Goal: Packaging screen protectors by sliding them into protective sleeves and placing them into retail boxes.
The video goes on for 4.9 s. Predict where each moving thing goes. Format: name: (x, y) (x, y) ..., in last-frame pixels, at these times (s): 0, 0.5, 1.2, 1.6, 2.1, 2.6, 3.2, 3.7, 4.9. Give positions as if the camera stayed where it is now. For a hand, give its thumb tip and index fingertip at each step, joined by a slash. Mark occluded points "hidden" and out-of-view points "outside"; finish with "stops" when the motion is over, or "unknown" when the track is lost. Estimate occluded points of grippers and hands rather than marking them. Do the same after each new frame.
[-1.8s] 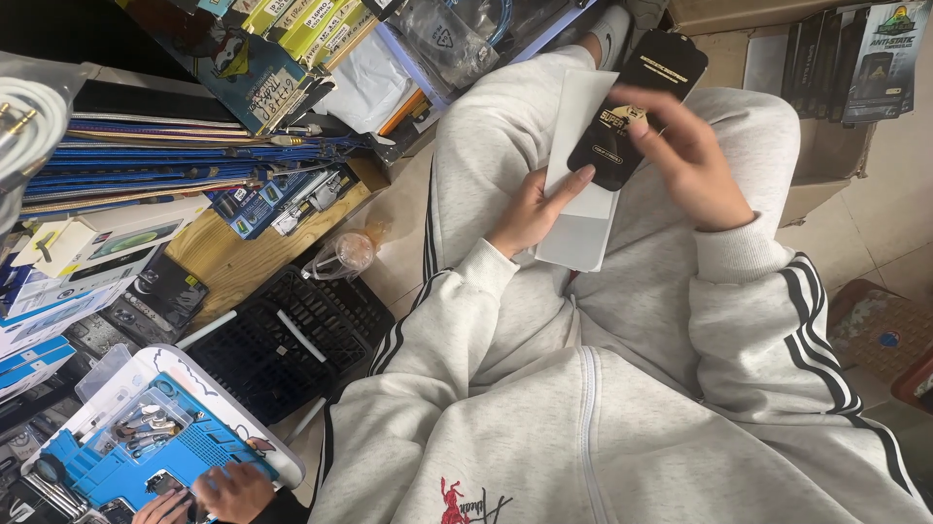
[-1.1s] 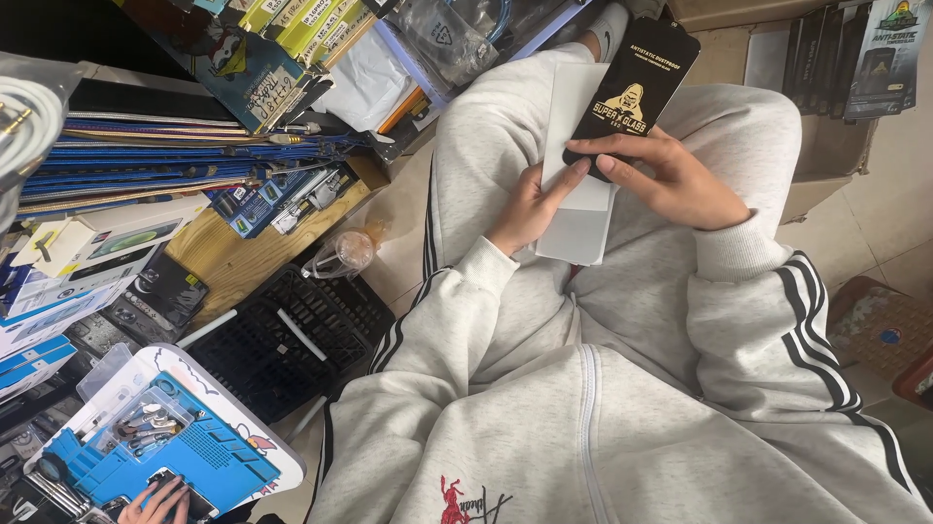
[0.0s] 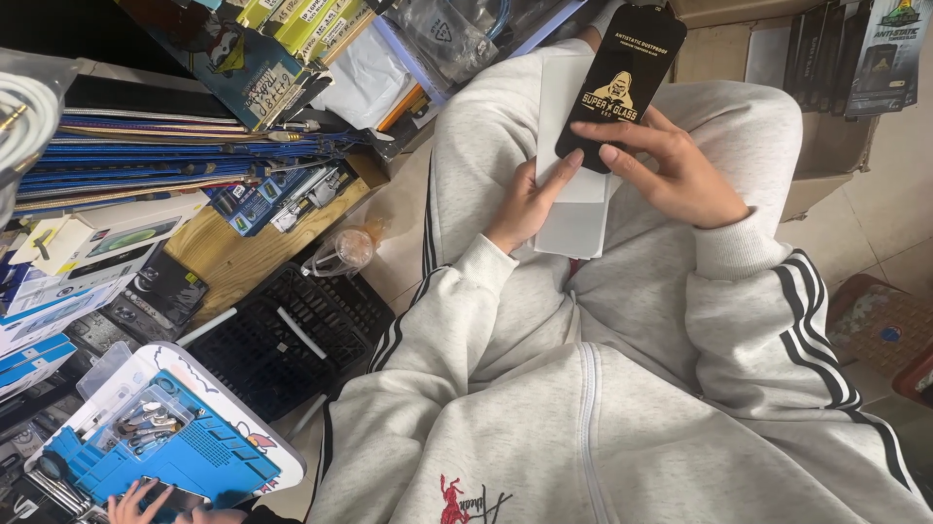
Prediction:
black screen protector with gold print: (621, 87) (628, 97) (603, 79) (606, 83) (611, 87) (578, 72) (639, 107) (633, 97) (612, 146)
white protective sleeve: (560, 134) (564, 135) (545, 123) (546, 124) (550, 127) (530, 121) (575, 139) (568, 136) (573, 208)
stack of white sleeves: (570, 230) (570, 234) (567, 221) (568, 224) (569, 226) (563, 214) (574, 241) (573, 236) (542, 229)
left hand: (574, 162)/(578, 183) (579, 169)/(576, 189) (564, 155)/(572, 171) (565, 159)/(570, 180) (567, 161)/(574, 181) (554, 143)/(564, 168) (587, 176)/(593, 188) (581, 171)/(586, 185) (567, 155)/(586, 153)
right hand: (603, 154)/(577, 128) (648, 106)/(631, 77) (606, 153)/(581, 132) (620, 129)/(599, 117) (621, 129)/(626, 58) (598, 162)/(573, 151) (649, 105)/(677, 30) (597, 174)/(574, 159) (620, 145)/(640, 95)

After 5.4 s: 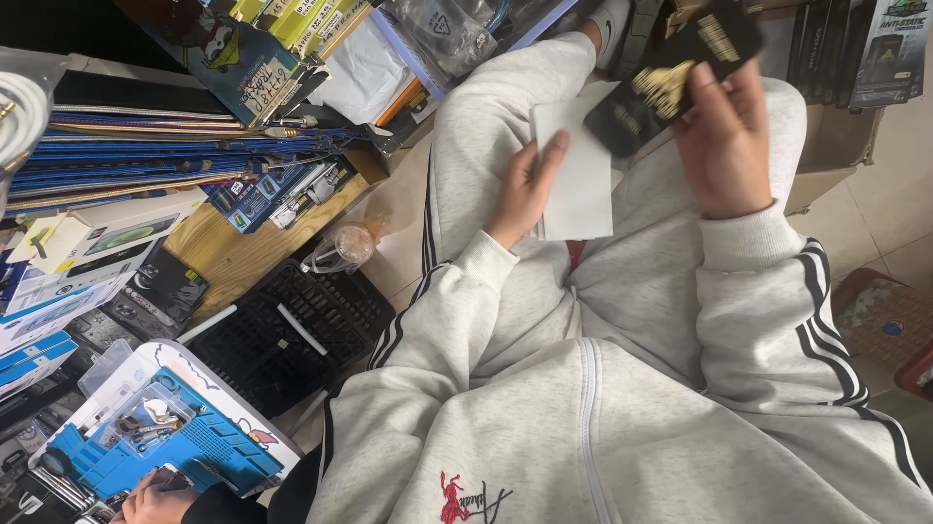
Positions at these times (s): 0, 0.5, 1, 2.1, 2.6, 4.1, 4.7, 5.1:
black screen protector with gold print: (674, 82) (695, 62) (691, 61) (646, 107) (612, 124) hidden hidden hidden
white protective sleeve: (574, 170) (591, 187) (592, 190) (596, 202) (593, 197) (812, 143) (778, 120) (808, 76)
left hand: (561, 148)/(574, 163) (586, 166)/(595, 166) (585, 168)/(594, 175) (595, 179)/(603, 174) (591, 172)/(600, 167) (600, 153)/(613, 169) (612, 148)/(620, 163) (611, 156)/(621, 163)
right hand: (698, 80)/(698, 63) (725, 68)/(725, 42) (720, 69)/(721, 41) (687, 82)/(702, 28) (645, 107)/(630, 87) (810, 151)/(815, 151) (773, 144)/(783, 148) (796, 111)/(804, 128)

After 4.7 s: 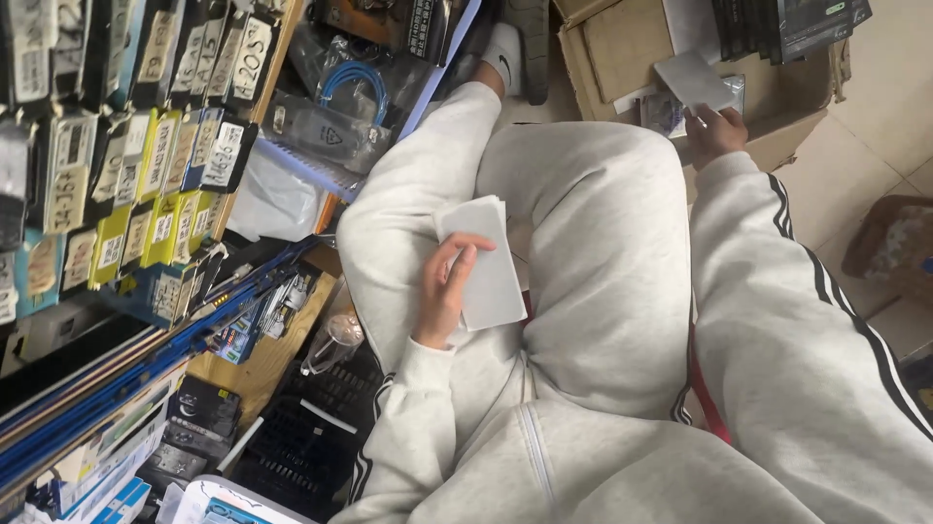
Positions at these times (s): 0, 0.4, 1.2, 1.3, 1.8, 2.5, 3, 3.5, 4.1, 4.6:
white protective sleeve: (694, 83) (701, 35) (639, 83) stops
stack of white sleeves: (483, 263) (483, 261) (479, 268) (473, 274) (466, 297) (462, 319) (461, 318) (463, 308) (454, 312) (445, 286)
left hand: (473, 249)/(493, 251) (476, 256)/(492, 253) (474, 266)/(487, 240) (469, 269)/(477, 242) (473, 291)/(455, 254) (442, 301)/(414, 256) (439, 301)/(397, 254) (463, 314)/(418, 252) (438, 302)/(470, 269) (434, 278)/(457, 251)
right hand: (702, 103)/(717, 101) (704, 74)/(727, 77) (695, 75)/(690, 73) (700, 56)/(688, 45) (496, 214)/(493, 187) (465, 267)/(461, 249) (467, 271)/(465, 253) (460, 279)/(472, 268) (450, 301)/(447, 257) (454, 254)/(450, 223)

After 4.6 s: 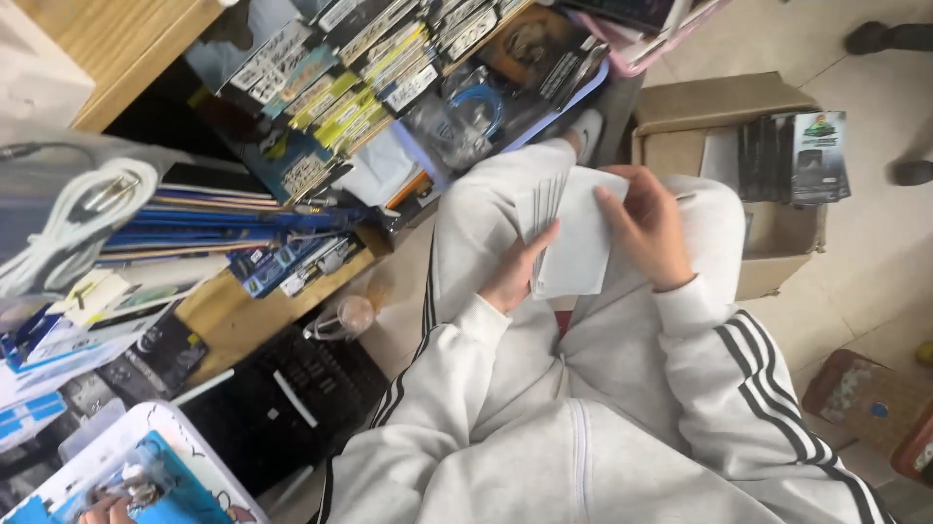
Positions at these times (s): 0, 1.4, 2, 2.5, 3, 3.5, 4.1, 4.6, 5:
stack of white sleeves: (560, 233) (547, 229) (534, 218) (535, 214) (549, 215) (549, 216) (543, 215) (558, 265) (551, 219)
white protective sleeve: (586, 230) (576, 227) (589, 211) (586, 200) (579, 232) (577, 237) (590, 232) (562, 229) (576, 238)
black screen protector with gold print: hidden hidden hidden hidden hidden (614, 189) (631, 182) (621, 183) (613, 184)
left hand: (555, 222)/(564, 219) (549, 219)/(560, 216) (557, 219)/(545, 214) (534, 216)/(506, 173) (577, 242)/(572, 224) (578, 240)/(571, 222) (574, 232)/(572, 206) (542, 218)/(567, 229) (569, 239)/(566, 263)
right hand: (599, 194)/(603, 171) (582, 197)/(601, 176) (605, 179)/(616, 147) (604, 179)/(624, 157) (622, 170)/(629, 209) (597, 192)/(619, 182) (617, 181)/(616, 174) (608, 185)/(600, 188) (593, 190)/(599, 194)

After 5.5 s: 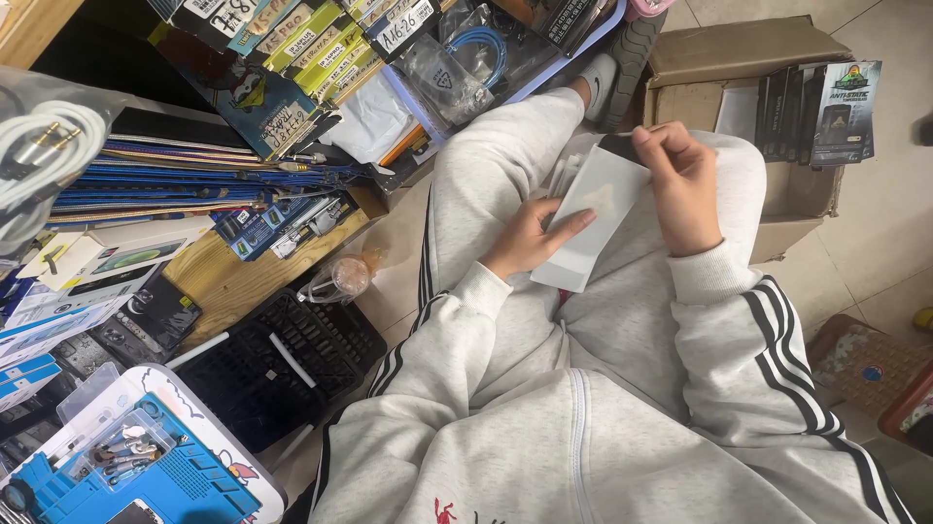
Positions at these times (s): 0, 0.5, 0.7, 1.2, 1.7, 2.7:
stack of white sleeves: (560, 186) (565, 274) (563, 274) (564, 257) (564, 267) (565, 260)
white protective sleeve: (595, 208) (595, 207) (592, 205) (568, 187) (574, 221) (570, 215)
black screen protector with gold print: (621, 148) (634, 135) (635, 127) (670, 116) (613, 147) (602, 134)
left hand: (593, 220)/(579, 239) (590, 215)/(579, 236) (589, 214)/(578, 236) (569, 185)/(564, 213) (567, 198)/(577, 209) (559, 191)/(562, 213)
right hand: (637, 131)/(633, 161) (642, 124)/(626, 138) (638, 127)/(630, 142) (711, 117)/(711, 111) (639, 138)/(673, 83) (636, 142)/(632, 93)

